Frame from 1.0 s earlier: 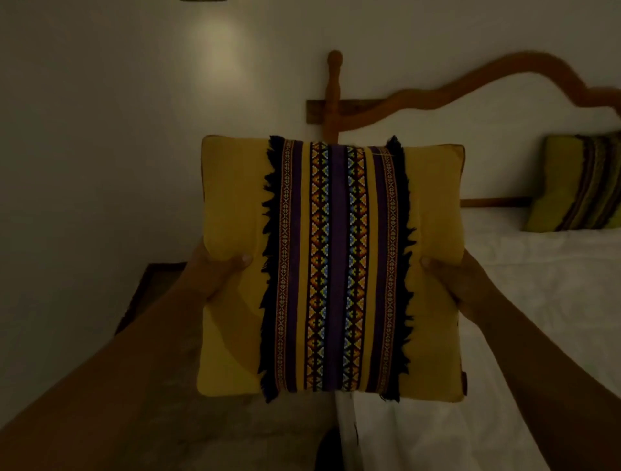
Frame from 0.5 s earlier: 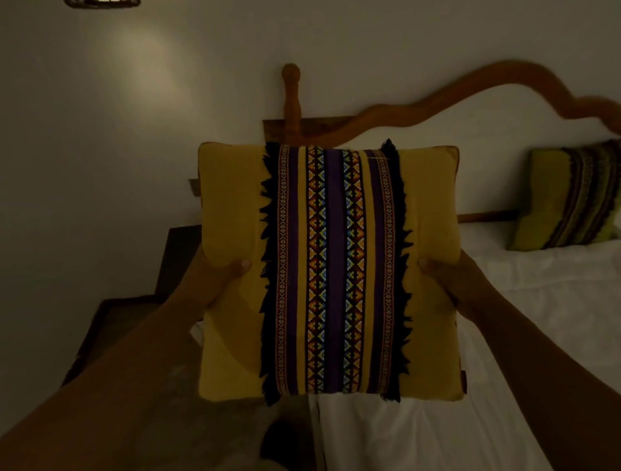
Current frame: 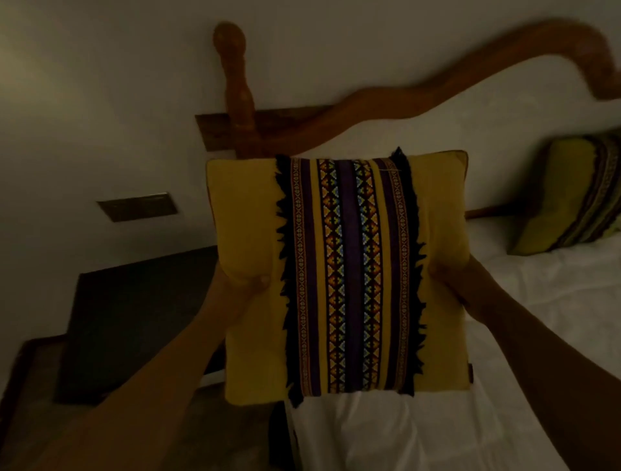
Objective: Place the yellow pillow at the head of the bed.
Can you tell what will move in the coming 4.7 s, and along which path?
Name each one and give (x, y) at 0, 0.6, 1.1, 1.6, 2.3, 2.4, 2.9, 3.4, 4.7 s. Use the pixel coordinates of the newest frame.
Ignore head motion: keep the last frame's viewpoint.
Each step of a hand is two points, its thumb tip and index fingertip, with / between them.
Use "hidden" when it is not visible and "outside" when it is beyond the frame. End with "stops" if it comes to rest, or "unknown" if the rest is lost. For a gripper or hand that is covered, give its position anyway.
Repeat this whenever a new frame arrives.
yellow pillow with purple patterned stripe: (347, 277) (380, 225) (402, 210) (398, 220) (393, 230) stops
left hand: (274, 275)/(246, 243) (329, 234)/(304, 223) (355, 229)/(332, 216) (352, 239)/(330, 229) (368, 264)/(356, 247) (367, 272)/(354, 258) (372, 317)/(359, 283) (373, 305)/(364, 266) (344, 233)/(331, 216)
right hand: (427, 268)/(427, 252) (431, 221)/(439, 212) (444, 204)/(451, 197) (443, 227)/(456, 222) (468, 276)/(482, 256) (476, 290)/(491, 265) (491, 328)/(511, 289) (488, 316)/(507, 283) (445, 233)/(463, 221)

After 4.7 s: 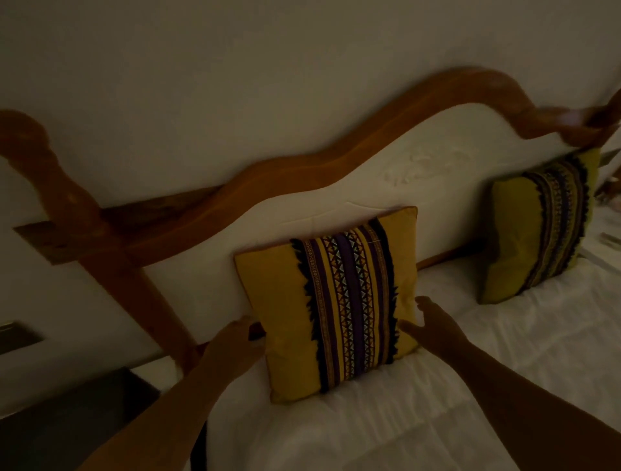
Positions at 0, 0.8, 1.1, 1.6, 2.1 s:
yellow pillow with purple patterned stripe: (342, 309) (347, 305) (346, 303) (308, 309) (290, 321)
left hand: (268, 341)/(252, 315) (289, 332)/(265, 317) (288, 328)/(267, 315) (243, 336)/(229, 319) (227, 347)/(215, 339)
right hand: (395, 320)/(415, 298) (391, 294)/(411, 279) (389, 291)/(400, 277) (358, 298)/(364, 281) (335, 305)/(347, 283)

